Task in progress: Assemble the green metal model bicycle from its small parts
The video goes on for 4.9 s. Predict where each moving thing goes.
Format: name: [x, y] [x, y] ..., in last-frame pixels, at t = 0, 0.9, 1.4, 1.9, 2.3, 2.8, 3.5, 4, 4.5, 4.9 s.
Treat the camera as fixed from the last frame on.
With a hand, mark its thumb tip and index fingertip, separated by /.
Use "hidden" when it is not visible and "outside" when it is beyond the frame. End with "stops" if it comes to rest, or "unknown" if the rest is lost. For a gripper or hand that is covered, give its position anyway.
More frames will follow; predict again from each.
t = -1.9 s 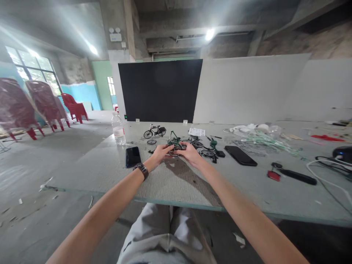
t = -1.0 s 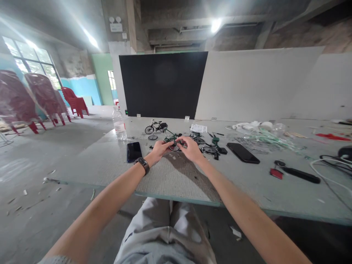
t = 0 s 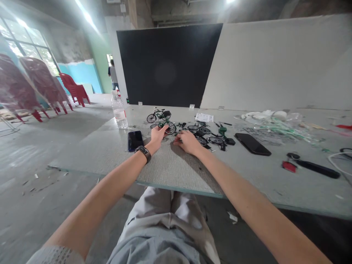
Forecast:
green metal model bicycle: [167, 127] [168, 128] [168, 128] [170, 128] [170, 129] [171, 129] [174, 128] stops
left hand: [168, 125]/[166, 128] [171, 126]/[168, 129] [172, 126]/[170, 130] [174, 126]/[171, 130] [174, 126]/[171, 129] [175, 126]/[172, 129] [177, 127]/[175, 131] [179, 128]/[176, 132] [180, 131]/[171, 134] [180, 132]/[178, 132]
right hand: [173, 144]/[176, 143] [176, 140]/[177, 142] [177, 147]/[177, 147] [180, 135]/[179, 138] [182, 132]/[180, 135] [181, 131]/[180, 132] [182, 131]/[180, 132] [181, 132]/[180, 133] stops

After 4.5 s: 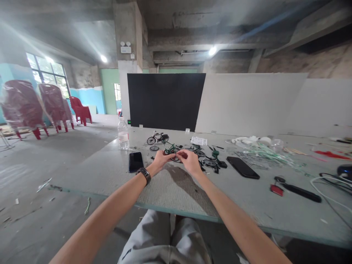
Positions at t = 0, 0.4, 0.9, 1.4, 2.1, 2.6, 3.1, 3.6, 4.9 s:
green metal model bicycle: [172, 153] [172, 152] [172, 153] [174, 156] [173, 154] [172, 155] [167, 151] [166, 150] [164, 149]
left hand: [176, 154]/[168, 156] [176, 154]/[174, 154] [177, 155]/[174, 153] [179, 160]/[177, 157] [178, 158]/[176, 156] [178, 157]/[176, 155] [172, 152]/[169, 150] [170, 150]/[166, 150] [167, 148]/[164, 148]
right hand: [176, 154]/[177, 155] [176, 155]/[176, 156] [177, 153]/[176, 154] [181, 155]/[178, 157] [180, 155]/[177, 156] [179, 155]/[177, 156] [184, 152]/[182, 152] [177, 160]/[175, 160] [180, 154]/[176, 154]

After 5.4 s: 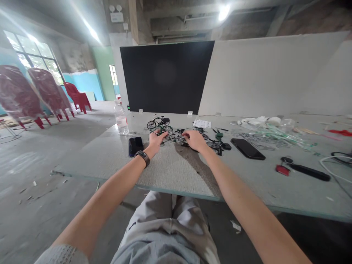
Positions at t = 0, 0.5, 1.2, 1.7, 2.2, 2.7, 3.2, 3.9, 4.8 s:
right hand: [184, 136]/[182, 136] [172, 134]/[171, 136] [170, 136]/[171, 134] [170, 136]/[170, 134] [178, 130]/[178, 131] [174, 133]/[174, 133] [174, 132]/[174, 133] [174, 134]/[173, 134] [172, 135]/[173, 137]

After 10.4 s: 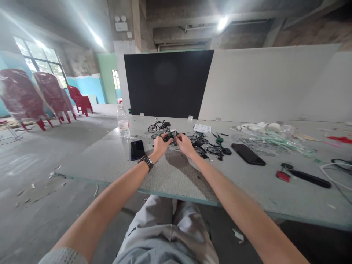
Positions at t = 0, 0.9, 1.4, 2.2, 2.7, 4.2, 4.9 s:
green metal model bicycle: [170, 137] [174, 136] [179, 137] [174, 137] stops
left hand: [172, 139]/[171, 135] [175, 138]/[177, 130] [174, 136]/[177, 128] [173, 133]/[176, 128] [173, 133]/[175, 128] [171, 131]/[173, 135] [171, 131]/[174, 137]
right hand: [175, 137]/[175, 140] [178, 131]/[181, 131] [182, 130]/[183, 129] [177, 130]/[177, 132] [176, 131]/[177, 132] [175, 136]/[173, 133] [176, 135]/[173, 136]

